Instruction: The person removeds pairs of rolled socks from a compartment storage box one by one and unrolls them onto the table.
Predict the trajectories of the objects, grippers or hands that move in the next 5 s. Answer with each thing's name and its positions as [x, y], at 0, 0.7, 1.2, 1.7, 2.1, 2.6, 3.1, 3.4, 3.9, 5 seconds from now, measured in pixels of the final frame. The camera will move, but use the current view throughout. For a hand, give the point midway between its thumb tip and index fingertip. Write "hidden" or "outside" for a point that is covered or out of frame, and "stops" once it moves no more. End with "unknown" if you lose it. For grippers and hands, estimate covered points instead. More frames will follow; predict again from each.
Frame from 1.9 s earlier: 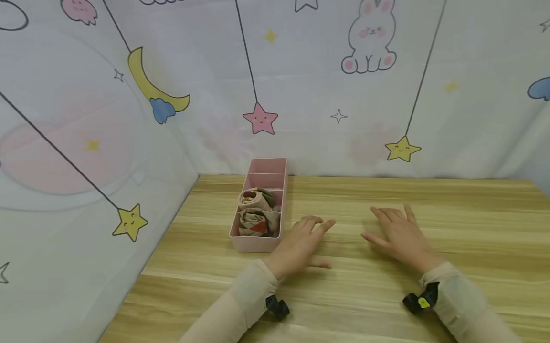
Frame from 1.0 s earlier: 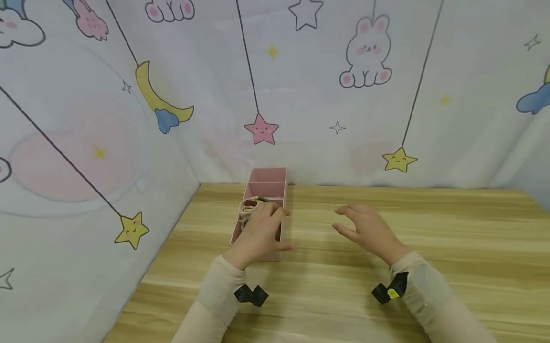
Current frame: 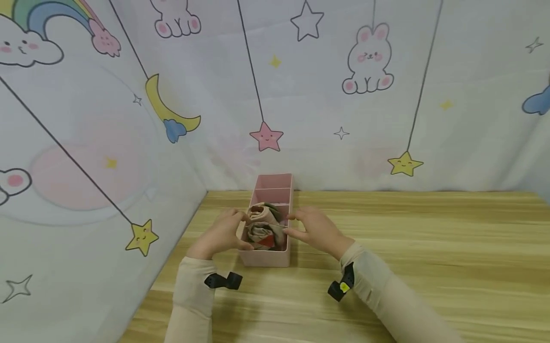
beige argyle sock: [265, 236] [261, 234] [259, 234] [257, 231] [260, 230] [268, 224] [285, 222] [299, 226] [313, 243] [325, 252]
left hand: [248, 234] [244, 237] [245, 236] [244, 236] [244, 235] [250, 229] [261, 224] [273, 226] [287, 228] [316, 259]
right hand: [281, 224] [257, 229] [256, 233] [255, 230] [257, 224] [266, 217] [285, 215] [297, 218] [311, 235] [324, 242]

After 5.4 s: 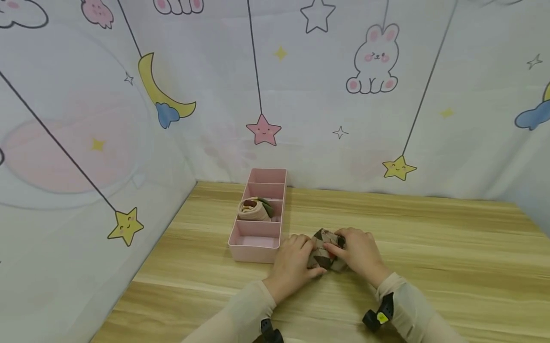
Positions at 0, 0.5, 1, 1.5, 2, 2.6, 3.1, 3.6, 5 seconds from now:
beige argyle sock: [326, 250] [328, 251] [330, 253] [326, 256] [321, 257] [316, 261] [315, 262] [316, 261] [318, 255]
left hand: [315, 257] [313, 256] [310, 254] [309, 254] [304, 251] [297, 253] [298, 258] [306, 275] [311, 285]
right hand: [324, 238] [320, 241] [320, 247] [318, 249] [317, 255] [312, 260] [311, 261] [313, 258] [315, 240]

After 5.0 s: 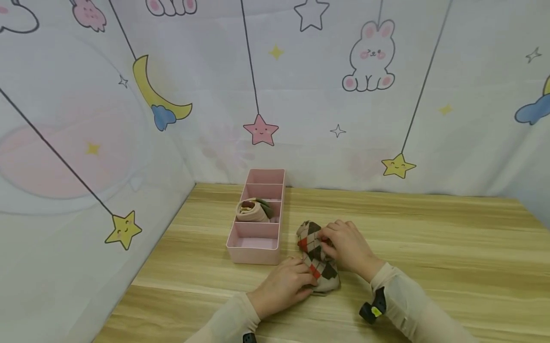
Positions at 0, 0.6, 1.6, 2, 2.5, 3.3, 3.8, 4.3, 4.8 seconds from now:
right hand: [313, 240] [313, 247] [317, 239] [319, 233] [320, 225] [320, 216] [320, 218] stops

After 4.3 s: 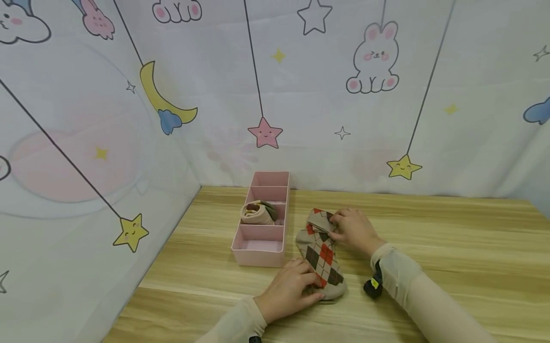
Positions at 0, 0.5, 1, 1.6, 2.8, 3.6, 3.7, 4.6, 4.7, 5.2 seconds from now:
beige argyle sock: [321, 252] [321, 252] [320, 253] [320, 250] [319, 246] [320, 248] [320, 248] [320, 247] [320, 246] [328, 238]
right hand: [324, 226] [327, 224] [327, 218] [331, 208] [332, 201] [330, 207] [330, 207] [332, 205] [331, 204] [336, 194]

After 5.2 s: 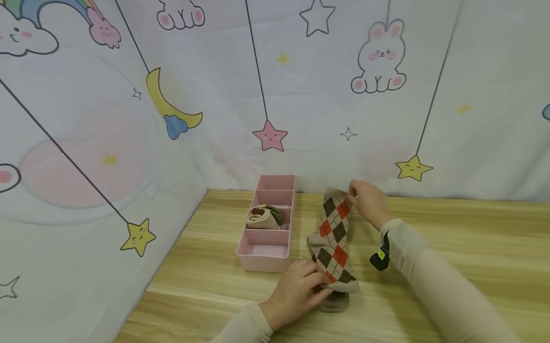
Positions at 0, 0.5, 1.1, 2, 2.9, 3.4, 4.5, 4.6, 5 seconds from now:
beige argyle sock: [333, 243] [349, 245] [363, 254] [364, 260] [364, 239] stops
left hand: [325, 285] [341, 292] [357, 303] [357, 308] [319, 260] [289, 247] [253, 239] stops
right hand: [343, 197] [358, 198] [372, 206] [372, 213] [348, 198] [322, 197] [270, 210] [267, 212] [260, 215]

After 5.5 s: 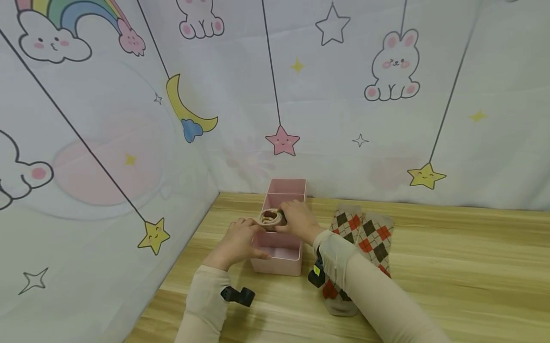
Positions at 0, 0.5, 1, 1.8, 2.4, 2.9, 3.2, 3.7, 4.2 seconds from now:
rolled cream socks with brown and green patches: [272, 219] [273, 214] [277, 211] [297, 203] [318, 209] [340, 219] [352, 227] [370, 240] [389, 261]
left hand: [264, 243] [264, 244] [264, 243] [280, 234] [302, 233] [316, 240] [322, 245] [336, 252] [355, 261]
right hand: [273, 220] [274, 213] [278, 206] [296, 199] [316, 203] [339, 213] [349, 219] [367, 234] [387, 253]

